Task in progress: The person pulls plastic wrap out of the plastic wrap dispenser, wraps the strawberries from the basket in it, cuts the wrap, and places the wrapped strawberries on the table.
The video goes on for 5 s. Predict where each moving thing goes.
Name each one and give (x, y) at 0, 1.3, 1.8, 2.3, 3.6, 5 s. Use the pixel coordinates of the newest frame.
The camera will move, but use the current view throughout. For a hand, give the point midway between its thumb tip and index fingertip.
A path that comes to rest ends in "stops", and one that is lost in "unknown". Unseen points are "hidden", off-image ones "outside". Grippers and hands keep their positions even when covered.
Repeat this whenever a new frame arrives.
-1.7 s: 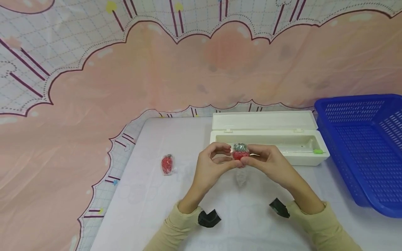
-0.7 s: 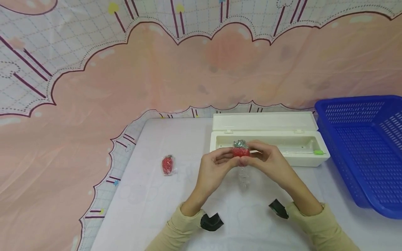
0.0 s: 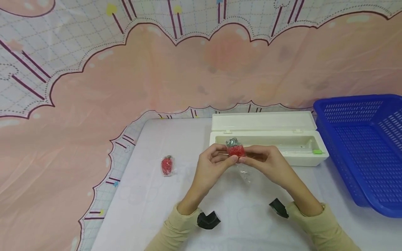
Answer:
plastic-wrapped red strawberry: (236, 149) (235, 162) (240, 166) (240, 163) (246, 164) (244, 160)
left hand: (230, 154) (231, 161) (236, 167) (238, 165) (244, 169) (241, 162)
right hand: (235, 156) (237, 158) (239, 156) (240, 148) stops

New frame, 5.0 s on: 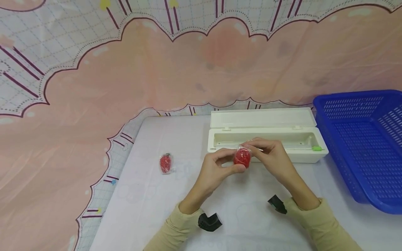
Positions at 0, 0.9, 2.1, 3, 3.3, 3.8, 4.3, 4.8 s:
plastic-wrapped red strawberry: (242, 158) (240, 156) (235, 154) (236, 156) (239, 157) (244, 158) (244, 160) (239, 156)
left hand: (239, 160) (234, 156) (234, 154) (230, 154) (233, 156) (234, 162) (237, 160) (233, 159)
right hand: (239, 147) (237, 151) (233, 153) (231, 159) (237, 158) (240, 154) (241, 152) (238, 151)

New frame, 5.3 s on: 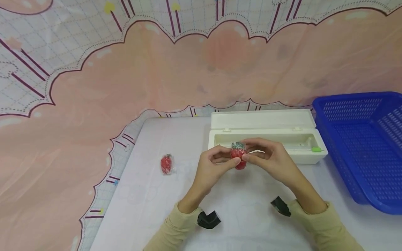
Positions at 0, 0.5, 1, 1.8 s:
plastic-wrapped red strawberry: (239, 155) (225, 153) (198, 157) (189, 163)
left hand: (233, 157) (219, 154) (192, 157) (183, 162)
right hand: (238, 151) (231, 149) (244, 153) (256, 163)

